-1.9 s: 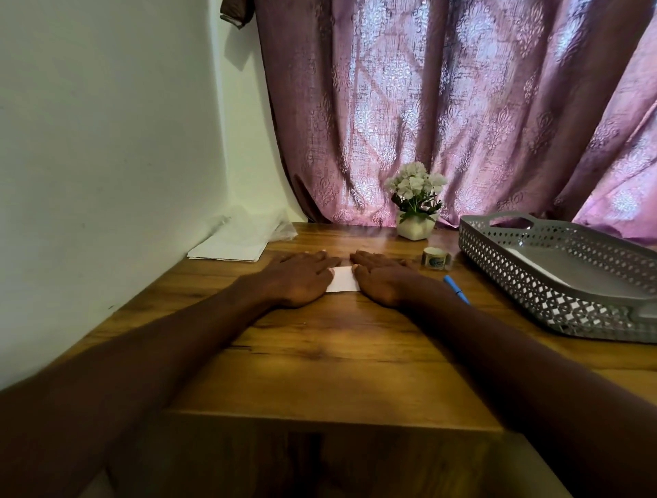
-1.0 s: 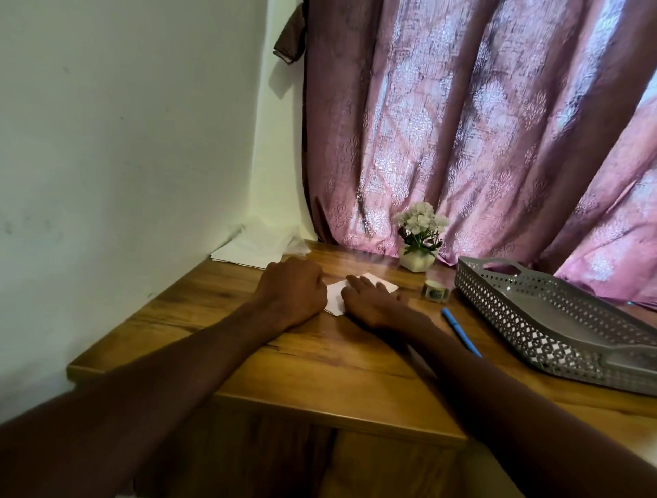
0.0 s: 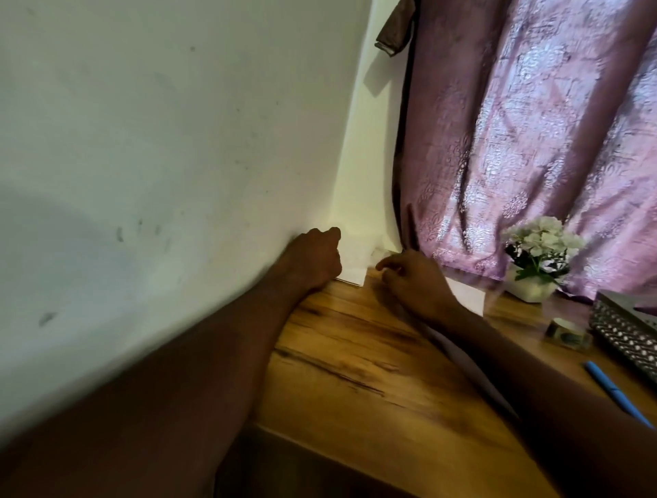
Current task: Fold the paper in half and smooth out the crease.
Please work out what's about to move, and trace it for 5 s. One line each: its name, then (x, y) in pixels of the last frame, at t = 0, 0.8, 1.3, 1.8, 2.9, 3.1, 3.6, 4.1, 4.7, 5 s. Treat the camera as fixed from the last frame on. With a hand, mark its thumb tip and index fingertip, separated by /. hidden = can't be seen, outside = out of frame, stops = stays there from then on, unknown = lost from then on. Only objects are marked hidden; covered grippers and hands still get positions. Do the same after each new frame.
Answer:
folded white paper: (457, 297) (457, 297) (457, 297) (457, 297) (472, 304) (480, 305) (501, 267) (494, 253) (517, 236) (510, 238)
white envelope with yellow strip: (347, 261) (384, 248) (430, 296) (395, 304) (362, 321) (363, 325) (361, 326) (370, 326) (392, 336) (393, 336)
left hand: (331, 249)/(333, 241) (354, 196)/(356, 223) (458, 185)/(453, 208) (463, 264)/(455, 277) (397, 255)/(374, 251) (405, 260)/(383, 259) (403, 259)/(383, 257) (417, 255)/(396, 260) (447, 290)/(447, 272) (450, 291)/(449, 272)
right hand: (385, 271)/(377, 269) (419, 257)/(416, 236) (522, 268)/(512, 248) (476, 256)/(474, 243) (452, 311)/(488, 294) (463, 317)/(491, 304) (490, 277)/(499, 278) (479, 262)/(481, 254) (499, 258)/(505, 247) (492, 259)/(497, 250)

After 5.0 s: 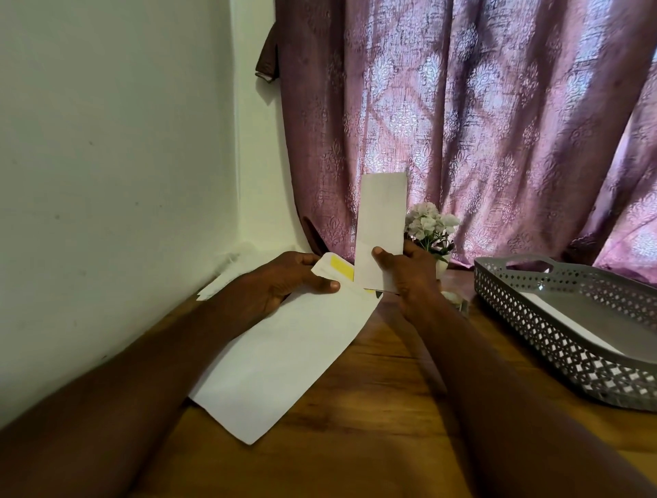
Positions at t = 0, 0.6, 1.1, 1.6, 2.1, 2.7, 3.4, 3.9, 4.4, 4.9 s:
folded white paper: (381, 231) (370, 248) (368, 255) (359, 252) (356, 255) (360, 258) (355, 262) (359, 261) (359, 267) (362, 271)
white envelope with yellow strip: (286, 347) (288, 354) (288, 353) (287, 351) (289, 351) (290, 351) (291, 349) (300, 344) stops
right hand: (374, 252)/(380, 242) (357, 260)/(363, 261) (363, 255)/(363, 262) (361, 263)/(361, 269) (368, 262)/(367, 270) (372, 269)/(375, 270) (366, 272)/(367, 271) (364, 270)/(365, 268) (363, 285)/(364, 278) (361, 282)/(363, 278)

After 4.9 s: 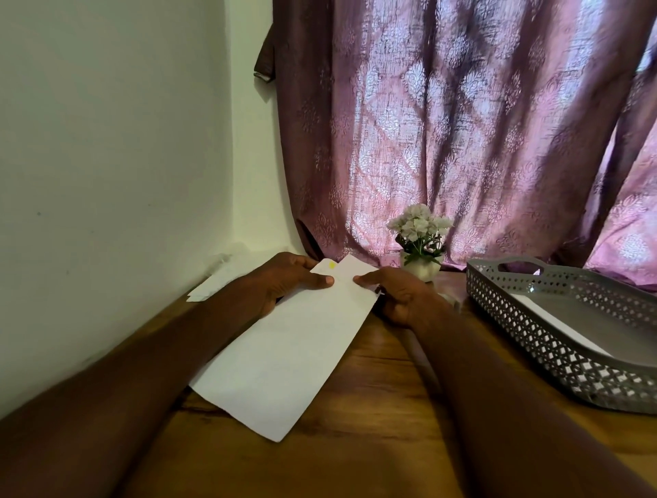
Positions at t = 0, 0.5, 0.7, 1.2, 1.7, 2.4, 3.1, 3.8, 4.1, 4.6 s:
white envelope with yellow strip: (291, 347) (291, 348) (290, 349) (292, 348) (291, 343) (288, 346) (290, 350) (298, 349) (338, 347) (341, 347)
left hand: (333, 282)/(329, 274) (335, 281)/(330, 273) (334, 281)/(330, 274) (334, 280)/(330, 272) (327, 273)/(324, 272) (324, 264)/(318, 264) (330, 265)/(326, 262) (319, 262)/(315, 260) (320, 267)/(319, 266) (313, 269)/(322, 260)
right hand: (354, 283)/(356, 279) (356, 279)/(356, 278) (353, 284)/(355, 280) (354, 280)/(352, 276) (365, 256)/(358, 263) (349, 249)/(354, 277) (355, 241)/(357, 271) (342, 265)/(348, 274) (348, 281)/(354, 270) (361, 278)/(353, 268)

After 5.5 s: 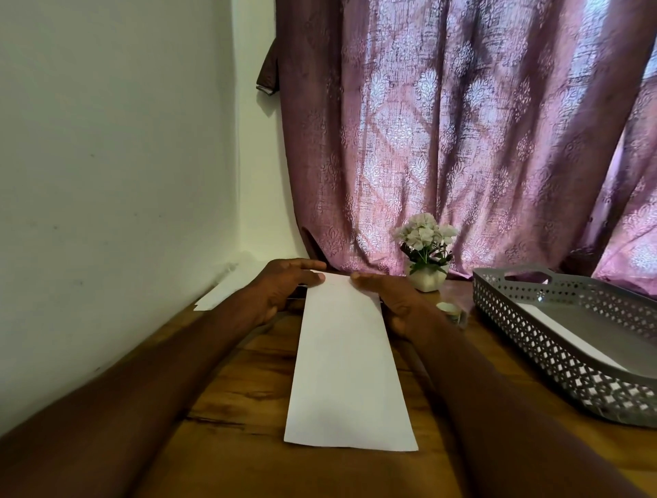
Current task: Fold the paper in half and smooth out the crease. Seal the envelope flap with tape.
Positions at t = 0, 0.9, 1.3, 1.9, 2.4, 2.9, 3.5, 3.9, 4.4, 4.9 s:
white envelope with yellow strip: (346, 359) (336, 357) (344, 364) (339, 382) (349, 360) (358, 317) (326, 368) (362, 369) (353, 358) (353, 358)
left hand: (323, 280)/(327, 268) (317, 285)/(316, 279) (321, 289)/(327, 282) (320, 299)/(327, 287) (299, 298)/(314, 286) (289, 260)/(292, 232) (225, 358)/(248, 351) (313, 354)/(305, 325) (317, 359)/(303, 326) (356, 301)/(343, 298)
right hand: (350, 285)/(350, 282) (373, 281)/(373, 284) (342, 292)/(348, 289) (344, 295)/(343, 295) (337, 296)/(340, 305) (357, 299)/(359, 291) (344, 396)/(341, 373) (302, 350)/(303, 333) (385, 358)/(391, 332) (418, 310)/(430, 287)

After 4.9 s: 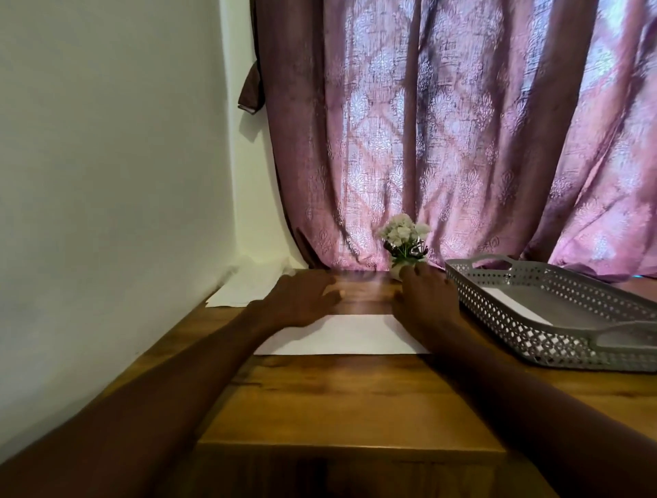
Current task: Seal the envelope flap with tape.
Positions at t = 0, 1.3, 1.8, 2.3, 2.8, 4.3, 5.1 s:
small roll of tape: hidden (379, 280) (380, 280) (422, 293) hidden hidden hidden
small piece of tape: hidden hidden (368, 271) (371, 277) (373, 272) (380, 287) (379, 281)
left hand: (346, 289)/(335, 288) (365, 266)/(374, 270) (366, 271)/(367, 272) (364, 275)/(363, 280) (368, 274)/(370, 273) (379, 282)/(377, 285) (378, 279)/(377, 277)
right hand: (398, 294)/(407, 275) (389, 292)/(381, 248) (378, 288)/(379, 260) (420, 299)/(424, 303) (378, 271)/(385, 281) (384, 285)/(384, 283) (387, 281)/(387, 282)

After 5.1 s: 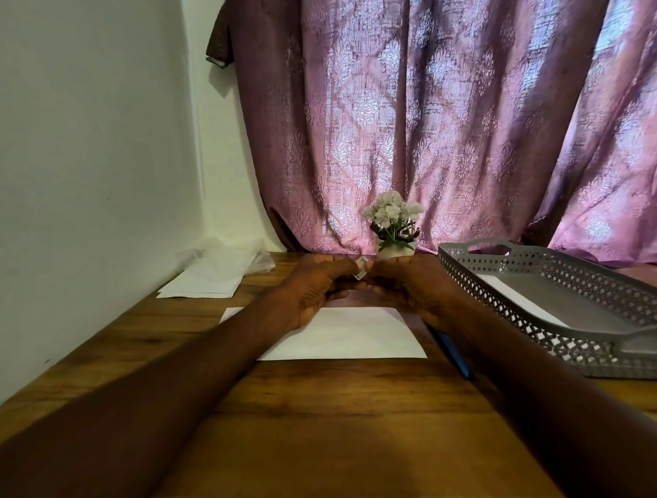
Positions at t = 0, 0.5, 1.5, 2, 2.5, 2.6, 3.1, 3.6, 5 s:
small piece of tape: (361, 269) (364, 266) (361, 270) (361, 271) (359, 272) (359, 274) (359, 272) (357, 258) (349, 250)
left hand: (360, 266)/(359, 264) (361, 266)/(364, 263) (365, 261)/(362, 260) (362, 266)/(356, 260) (360, 268)/(358, 267) (360, 270)/(358, 267) (360, 267)/(357, 263) (355, 256)/(354, 257) (346, 249)/(345, 246)
right hand: (370, 269)/(371, 269) (370, 268)/(365, 268) (367, 269)/(372, 272) (362, 269)/(368, 276) (366, 272)/(366, 266) (367, 272)/(367, 268) (366, 270)/(370, 268) (355, 265)/(358, 268) (352, 256)/(358, 274)

